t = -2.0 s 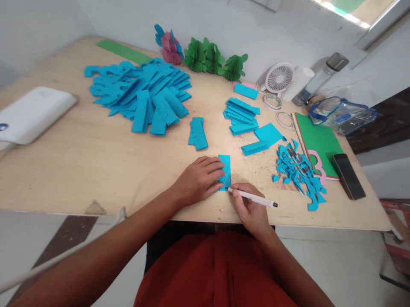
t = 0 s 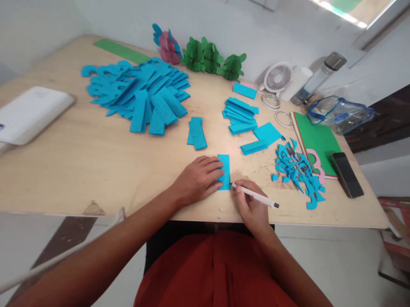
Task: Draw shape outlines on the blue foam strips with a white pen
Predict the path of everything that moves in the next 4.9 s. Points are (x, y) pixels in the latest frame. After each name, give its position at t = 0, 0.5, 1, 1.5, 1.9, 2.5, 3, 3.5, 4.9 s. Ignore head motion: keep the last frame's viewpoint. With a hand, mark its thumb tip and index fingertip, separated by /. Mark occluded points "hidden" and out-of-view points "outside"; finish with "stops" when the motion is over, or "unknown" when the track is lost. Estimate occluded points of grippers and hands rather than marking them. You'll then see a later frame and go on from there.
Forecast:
right hand: (239, 188)/(234, 186) (239, 188)/(233, 185) (238, 187)/(232, 184) (238, 187)/(232, 183) (239, 186)/(233, 183) (239, 186)/(233, 184) (244, 184)/(239, 178) stops

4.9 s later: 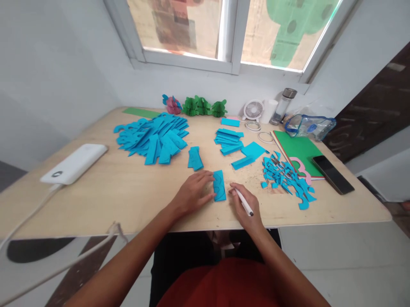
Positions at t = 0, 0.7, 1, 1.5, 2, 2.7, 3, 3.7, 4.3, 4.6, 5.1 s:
white pen: (243, 201) (244, 202) (244, 202) (243, 202) (243, 202) (243, 202) (243, 202) (234, 205) (234, 205) (231, 208) (231, 208)
right hand: (234, 193)/(229, 187) (234, 193)/(228, 187) (234, 193)/(228, 187) (234, 192)/(228, 187) (234, 193)/(228, 187) (234, 193)/(227, 187) (234, 193)/(227, 187) (228, 195)/(220, 187) (229, 195)/(221, 187) (224, 199)/(217, 187) (224, 198)/(217, 188)

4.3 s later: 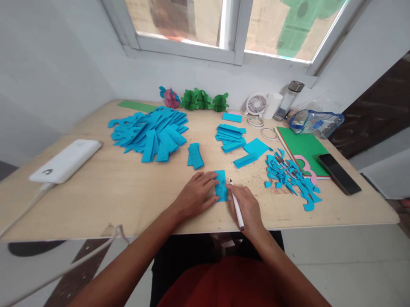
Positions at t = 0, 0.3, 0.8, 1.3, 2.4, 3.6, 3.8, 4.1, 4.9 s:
white pen: (237, 206) (234, 209) (233, 210) (232, 211) (232, 211) (236, 179) (237, 175) (236, 177) (234, 179)
right hand: (231, 196)/(223, 187) (227, 199)/(219, 187) (227, 199)/(219, 188) (225, 200)/(218, 188) (225, 200)/(217, 189) (220, 176)/(219, 177) (222, 174)/(221, 175) (221, 175)/(220, 178) (220, 177)/(218, 178)

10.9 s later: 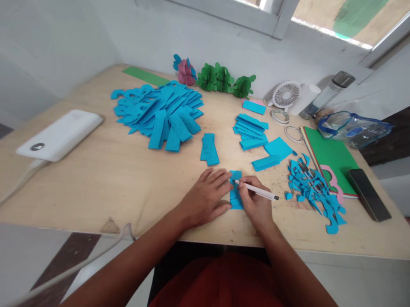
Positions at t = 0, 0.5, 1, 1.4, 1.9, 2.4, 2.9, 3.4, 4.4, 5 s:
right hand: (241, 184)/(238, 185) (241, 184)/(238, 185) (240, 184)/(238, 185) (241, 184)/(238, 185) (240, 184)/(238, 185) (241, 184)/(238, 185) (240, 185)/(236, 184) (241, 185)/(238, 186) (245, 181)/(240, 176) (243, 183)/(238, 176)

